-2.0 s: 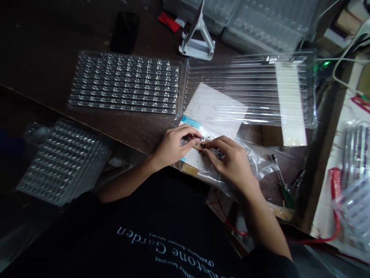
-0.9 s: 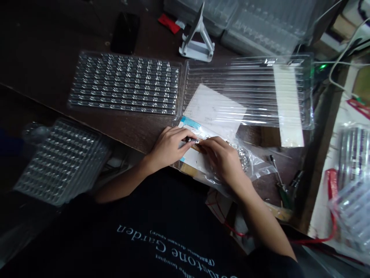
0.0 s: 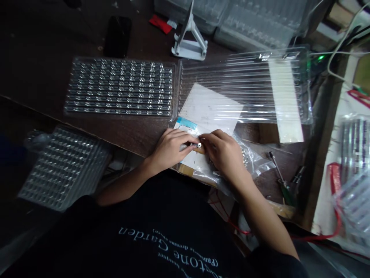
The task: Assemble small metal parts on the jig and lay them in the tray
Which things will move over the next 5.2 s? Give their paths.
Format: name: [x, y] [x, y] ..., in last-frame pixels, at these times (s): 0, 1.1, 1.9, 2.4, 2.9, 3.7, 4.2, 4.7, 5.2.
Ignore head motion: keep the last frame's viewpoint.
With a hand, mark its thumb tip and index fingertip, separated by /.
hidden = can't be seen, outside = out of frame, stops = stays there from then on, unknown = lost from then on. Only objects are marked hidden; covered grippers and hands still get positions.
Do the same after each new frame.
small metal cylinder part: [195, 144] [196, 140] [203, 144] [163, 84] [166, 60] hidden hidden hidden hidden
small metal cylinder part: [264, 56] [264, 56] [264, 56] [264, 56] [264, 56] [264, 56] [261, 58] [230, 109] [196, 145]
left hand: [196, 146]/[197, 144] [201, 141]/[199, 141] [207, 145]/[204, 146] [167, 87]/[170, 82] [166, 59]/[168, 60] [197, 50]/[199, 50] [266, 58]/[268, 56] [233, 113]/[237, 108] [199, 146]/[201, 143]
right hand: [204, 140]/[200, 137] [213, 150]/[203, 146] [225, 153]/[215, 153] [207, 149]/[196, 146] [206, 150]/[196, 147] [229, 160]/[226, 162] [223, 162]/[219, 155] [226, 154]/[219, 157] [226, 144]/[218, 142]

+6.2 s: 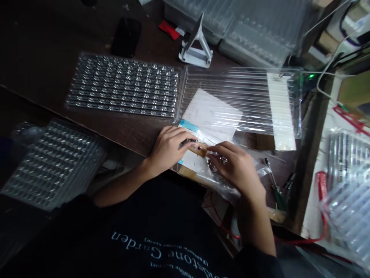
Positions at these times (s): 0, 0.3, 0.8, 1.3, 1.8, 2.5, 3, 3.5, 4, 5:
small metal cylinder part: [191, 143] [203, 148] [202, 151] [200, 144] [183, 131] [176, 65] hidden hidden hidden hidden
small metal cylinder part: [283, 76] [283, 76] [283, 76] [283, 76] [283, 76] [283, 76] [283, 76] [290, 70] [271, 104] [198, 147]
left hand: [196, 143]/[196, 141] [208, 152]/[208, 150] [208, 150]/[205, 150] [205, 148]/[205, 139] [186, 130]/[191, 122] [178, 66]/[178, 66] [211, 59]/[211, 59] [291, 73]/[290, 70] [274, 108]/[276, 108] [198, 148]/[199, 148]
right hand: [210, 155]/[204, 151] [216, 164]/[213, 164] [223, 160]/[216, 161] [216, 151]/[207, 149] [208, 153]/[194, 149] [217, 155]/[207, 151] [218, 165]/[213, 164] [221, 169]/[217, 168] [224, 169]/[218, 170] [219, 153]/[210, 151]

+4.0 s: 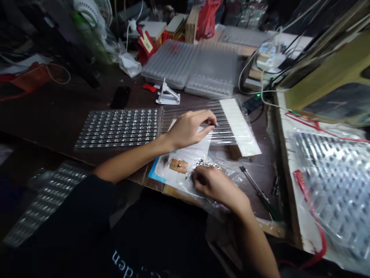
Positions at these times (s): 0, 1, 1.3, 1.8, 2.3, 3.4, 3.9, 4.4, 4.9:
small metal cylinder part: [212, 124] [177, 166] [176, 165] [177, 166] [171, 162] [181, 167] [176, 162] [167, 156] [151, 122]
left hand: [212, 126]/[215, 125] [176, 166]/[177, 166] [175, 164]/[176, 164] [176, 166]/[177, 165] [170, 161]/[170, 160] [183, 167]/[182, 167] [173, 162]/[172, 159] [167, 158]/[166, 152] [151, 123]/[153, 121]
right hand: [200, 182]/[195, 183] [192, 167]/[186, 167] [188, 168]/[182, 168] [188, 168]/[182, 167] [180, 167]/[176, 166] [190, 176]/[185, 177] [184, 166]/[179, 166] [184, 169]/[176, 166] [184, 167]/[175, 159]

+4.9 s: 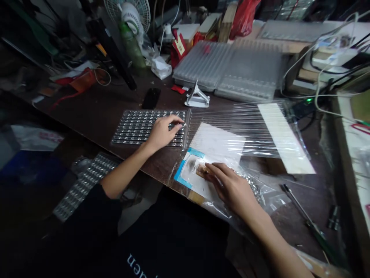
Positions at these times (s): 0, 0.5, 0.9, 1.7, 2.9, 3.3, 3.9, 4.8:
empty clear ribbed tray: [243, 130] [243, 130] [243, 130] [243, 130] [245, 124] [262, 94] [160, 117] [152, 128]
small metal cylinder part: [180, 124] [180, 110] [174, 110] [183, 108] hidden hidden hidden hidden
left hand: [180, 124]/[182, 122] [180, 111]/[181, 110] [174, 109]/[175, 108] [182, 109]/[182, 109] [177, 137]/[183, 125] [168, 105]/[170, 76] [117, 112]/[119, 106] [126, 121]/[126, 112]
right hand: [213, 175]/[203, 165] [214, 178]/[206, 172] [216, 177]/[208, 172] [218, 176]/[209, 172] [271, 144]/[269, 140] unknown

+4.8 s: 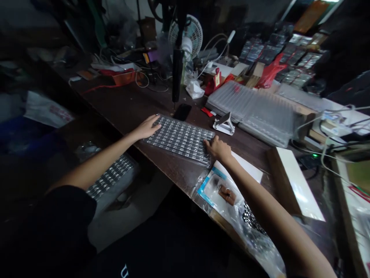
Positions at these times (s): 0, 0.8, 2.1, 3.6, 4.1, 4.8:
clear tray filled with metal parts: [179, 139] [156, 166] [99, 180] [93, 182] [93, 182] hidden
empty clear ribbed tray: [179, 138] [155, 165] [98, 180] [93, 182] [93, 182] hidden
clear tray filled with metal parts: hidden hidden hidden [92, 208] [86, 202] [97, 177]
left hand: [160, 125]/[160, 117] [120, 177]/[118, 169] [60, 202]/[55, 202] [91, 212]/[91, 200] [85, 209]/[86, 196] [65, 198]/[60, 195]
right hand: [204, 140]/[213, 141] [181, 146]/[188, 143] [118, 153]/[122, 149] unknown

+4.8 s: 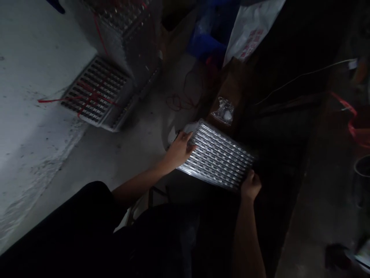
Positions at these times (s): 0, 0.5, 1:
left hand: [196, 145]/[194, 134] [194, 145]/[192, 131] [217, 136]/[220, 124]

